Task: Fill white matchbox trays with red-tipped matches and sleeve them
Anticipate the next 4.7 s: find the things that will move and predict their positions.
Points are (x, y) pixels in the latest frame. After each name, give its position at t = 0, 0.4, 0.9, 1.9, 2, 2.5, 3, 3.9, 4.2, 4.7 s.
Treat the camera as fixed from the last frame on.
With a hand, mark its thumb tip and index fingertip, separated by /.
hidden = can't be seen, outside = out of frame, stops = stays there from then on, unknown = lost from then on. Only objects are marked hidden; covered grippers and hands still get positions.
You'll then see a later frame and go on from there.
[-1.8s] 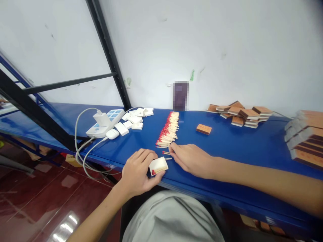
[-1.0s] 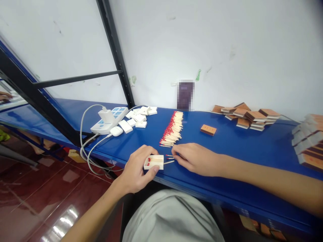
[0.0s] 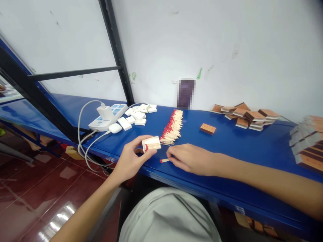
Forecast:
white matchbox tray: (151, 145) (157, 150) (161, 158) (161, 159) (160, 159) (164, 162) stops
left hand: (156, 150)/(154, 139) (160, 155)/(159, 143) (166, 163)/(165, 152) (162, 163)/(161, 150) (163, 163)/(162, 151) (167, 169)/(163, 159) (162, 158)/(163, 148) (158, 152)/(162, 140) (154, 145)/(159, 141) (155, 144)/(160, 141)
right hand: (171, 160)/(173, 163) (171, 162)/(173, 163) (168, 163)/(171, 165) (172, 165)/(167, 167) (171, 165)/(167, 168) (177, 150)/(170, 146) (176, 150)/(170, 147) stops

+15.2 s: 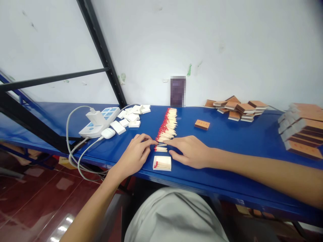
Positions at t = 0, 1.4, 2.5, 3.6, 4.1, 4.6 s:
left hand: (150, 146)/(159, 144) (148, 146)/(158, 142) (156, 147)/(158, 145) stops
right hand: (170, 151)/(162, 144) (171, 151)/(163, 145) (166, 150)/(169, 152) stops

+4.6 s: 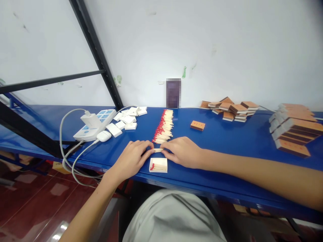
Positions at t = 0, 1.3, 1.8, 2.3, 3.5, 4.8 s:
small bunch of red-tipped matches: (157, 150) (158, 151) (158, 150) (157, 151) (158, 148) (159, 165)
left hand: (154, 149)/(154, 152) (155, 151)/(154, 153) (155, 150)/(153, 153) (155, 151)/(151, 154) (149, 151)/(151, 151) (156, 171)/(155, 161)
right hand: (163, 151)/(166, 153) (163, 153)/(165, 152) (164, 151)/(164, 151) (163, 152)/(165, 152) (163, 150)/(165, 150) (165, 165)/(167, 163)

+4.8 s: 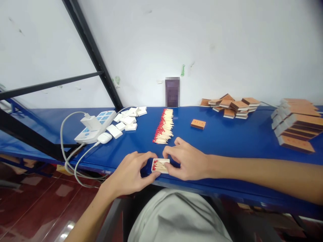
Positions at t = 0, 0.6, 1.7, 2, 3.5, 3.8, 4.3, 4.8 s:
white matchbox tray: (160, 166) (161, 167) (162, 165) (162, 165) (161, 159) stops
small bunch of red-tipped matches: (160, 166) (160, 167) (162, 165) (162, 165) (161, 159) stops
left hand: (158, 172)/(156, 162) (161, 175)/(152, 168) (157, 172)/(164, 165) (158, 171)/(161, 162) (157, 167)/(159, 158) (156, 167)/(159, 156) (156, 168)/(162, 161) (157, 168)/(160, 164)
right hand: (166, 166)/(168, 163) (167, 173)/(161, 170) (167, 168)/(165, 165) (166, 167)/(164, 165) (167, 165)/(159, 164) (168, 163)/(159, 161) (167, 158)/(164, 157) (167, 164)/(161, 165)

